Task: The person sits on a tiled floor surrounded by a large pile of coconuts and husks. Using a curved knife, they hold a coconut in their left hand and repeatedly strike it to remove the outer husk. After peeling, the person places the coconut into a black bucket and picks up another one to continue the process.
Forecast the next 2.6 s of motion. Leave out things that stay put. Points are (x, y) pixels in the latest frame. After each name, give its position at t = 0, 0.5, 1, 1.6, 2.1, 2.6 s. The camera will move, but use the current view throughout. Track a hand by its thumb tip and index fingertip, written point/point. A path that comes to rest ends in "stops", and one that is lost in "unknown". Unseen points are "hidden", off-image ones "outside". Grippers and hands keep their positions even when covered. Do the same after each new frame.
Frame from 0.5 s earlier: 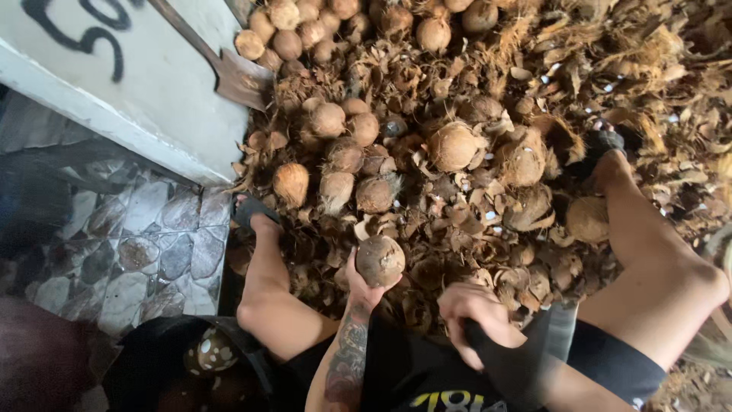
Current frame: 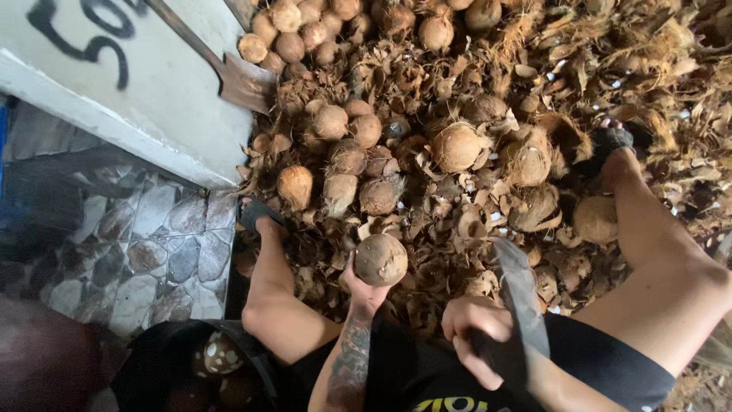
round brown coconut: (381, 260) (381, 262) (365, 248) (375, 258) (379, 264) (384, 267)
curved knife with black handle: (523, 311) (418, 282) (510, 281) (437, 281) (454, 251) (477, 234)
left hand: (353, 252)/(371, 243) (353, 248)/(378, 239) (335, 246)/(354, 231) (346, 244)/(367, 235) (344, 250)/(367, 243) (359, 251)/(379, 244)
right hand: (450, 326)/(462, 339) (451, 327)/(451, 326) (437, 324)/(451, 338) (446, 321)/(442, 304) (454, 289)/(466, 271) (493, 275)/(489, 255)

